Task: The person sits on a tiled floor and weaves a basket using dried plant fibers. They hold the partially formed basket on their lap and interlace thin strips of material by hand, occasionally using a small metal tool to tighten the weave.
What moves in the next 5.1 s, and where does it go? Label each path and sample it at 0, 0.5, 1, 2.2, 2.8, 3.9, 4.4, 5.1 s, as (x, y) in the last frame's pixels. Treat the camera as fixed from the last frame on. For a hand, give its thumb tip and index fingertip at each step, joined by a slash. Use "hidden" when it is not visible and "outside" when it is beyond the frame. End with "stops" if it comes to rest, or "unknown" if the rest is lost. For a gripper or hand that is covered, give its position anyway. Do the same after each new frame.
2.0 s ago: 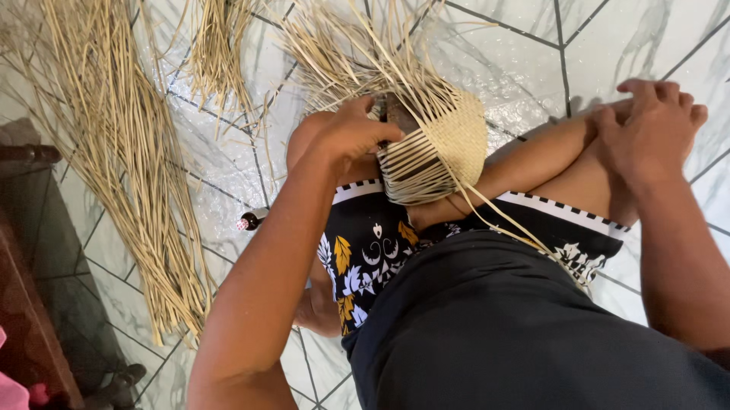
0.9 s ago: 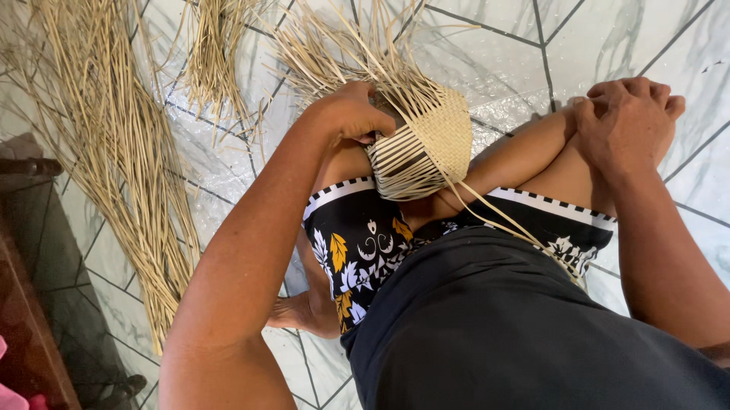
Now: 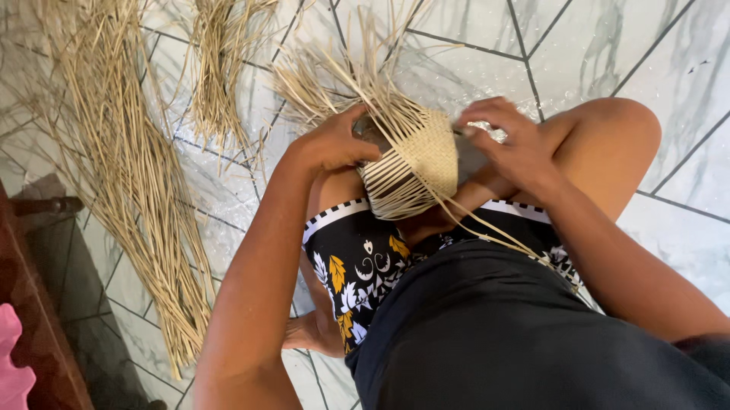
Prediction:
left hand: (384, 156)/(370, 117) (427, 128)/(387, 100) (451, 71)/(454, 81) (427, 96)/(412, 117) (454, 120)/(454, 24) (384, 142)/(387, 141) (391, 143)/(389, 141) (397, 143)/(393, 137)
right hand: (461, 131)/(457, 121) (452, 106)/(442, 94) (435, 132)/(426, 104) unknown

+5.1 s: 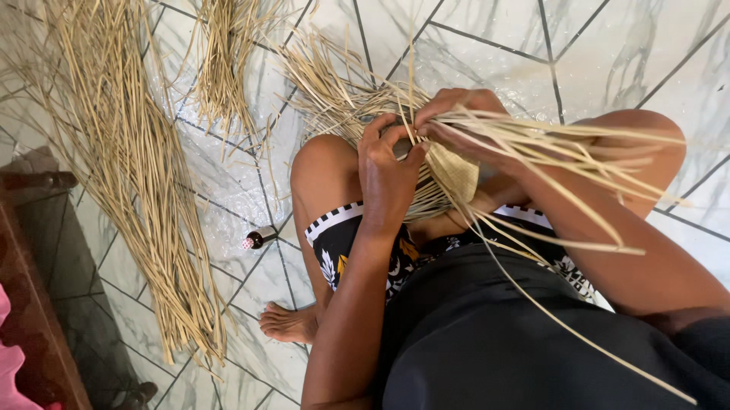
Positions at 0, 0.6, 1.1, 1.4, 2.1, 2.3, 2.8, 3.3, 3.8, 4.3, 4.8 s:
left hand: (419, 144)/(416, 137) (423, 141)/(422, 134) (423, 140)/(422, 131) (424, 136)/(423, 128) (424, 132)/(423, 126) (430, 137)/(426, 123) (431, 127)/(422, 123) (436, 130)/(422, 124) (439, 129)/(424, 121) (444, 123)/(429, 123) (444, 126)/(432, 124)
right hand: (426, 136)/(413, 125) (443, 154)/(434, 145) (441, 134)/(442, 121) (443, 141)/(436, 130) (456, 140)/(450, 137) (444, 124)/(441, 114) (464, 150)/(453, 135) (451, 125)/(452, 131) (467, 128)/(465, 126) (459, 108)/(463, 109) (467, 109)/(461, 111)

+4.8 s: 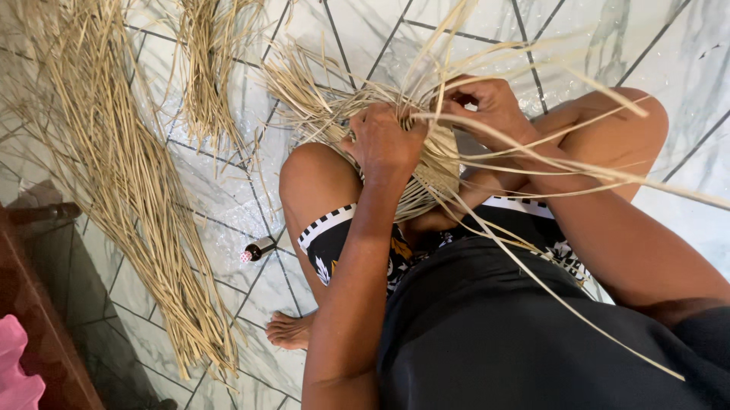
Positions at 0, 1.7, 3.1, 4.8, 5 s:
partially woven straw basket: (420, 164) (408, 151) (407, 162) (408, 155) (413, 149)
left hand: (422, 124)/(411, 123) (459, 178)/(457, 137) (359, 162)/(356, 156) (319, 174)/(298, 181) (323, 171)/(319, 175)
right hand: (440, 106)/(435, 108) (617, 128)/(593, 102) (421, 115)/(421, 121) (299, 211)/(316, 199) (328, 154)/(308, 159)

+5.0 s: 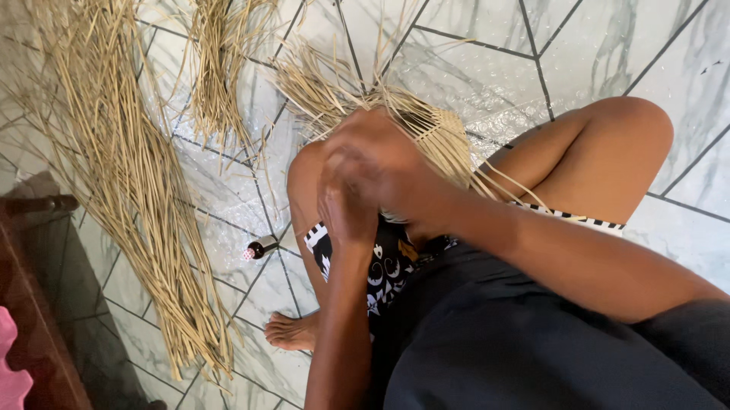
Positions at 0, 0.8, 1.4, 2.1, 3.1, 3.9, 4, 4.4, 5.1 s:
partially woven straw basket: (424, 154) (411, 171) (411, 174) (414, 168) (418, 165) (427, 163) (427, 164) (428, 173) (423, 170)
left hand: (334, 171)/(330, 175) (365, 168)/(369, 170) (224, 172)/(219, 177) (289, 211)/(290, 208) (372, 118)/(380, 107) (438, 130)/(410, 122) (439, 125)/(410, 121) (500, 84)/(471, 14) (394, 159)/(389, 158)
right hand: (344, 154)/(324, 158) (375, 159)/(384, 148) (374, 165)/(383, 149) (373, 165)/(386, 145) (419, 162)/(405, 92) (480, 84)/(459, 88) (472, 99)/(461, 93) (416, 148)/(428, 137) (398, 145)/(401, 132)

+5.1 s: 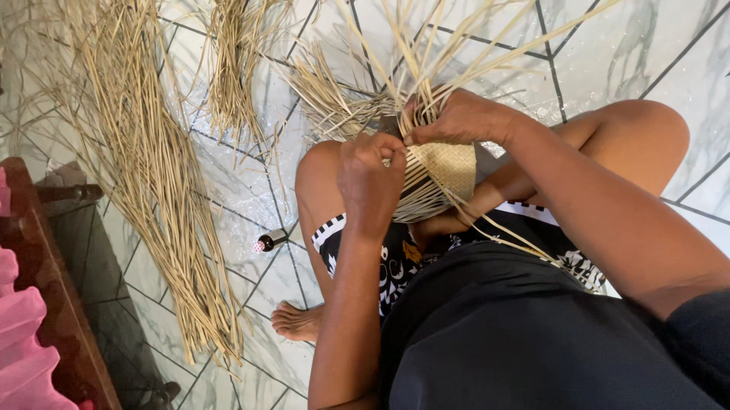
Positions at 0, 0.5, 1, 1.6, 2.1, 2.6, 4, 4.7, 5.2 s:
left hand: (401, 157)/(395, 156) (373, 157)/(377, 157) (377, 160)/(382, 167) (401, 155)/(403, 152) (401, 151)/(398, 154) (407, 146)/(399, 141) (411, 138)/(413, 133) (414, 134)/(411, 135) (421, 137)/(413, 127)
right hand: (404, 143)/(408, 130) (413, 137)/(414, 127) (414, 140)/(414, 130) (418, 125)/(413, 113) (437, 151)/(420, 126) (421, 163)/(414, 143) (426, 139)/(413, 123) (428, 137)/(431, 131) (423, 130)/(417, 115)

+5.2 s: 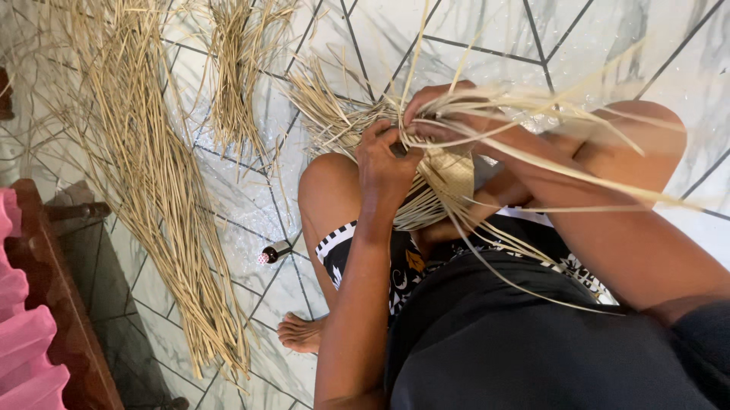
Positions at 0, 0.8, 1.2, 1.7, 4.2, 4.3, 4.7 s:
left hand: (417, 145)/(409, 135) (423, 143)/(412, 134) (425, 138)/(415, 132) (428, 130)/(420, 130) (341, 138)/(336, 140) (340, 149)/(337, 149) (372, 147)/(364, 133)
right hand: (419, 138)/(412, 124) (421, 145)/(409, 123) (435, 134)/(431, 127) (470, 138)/(444, 137) unknown

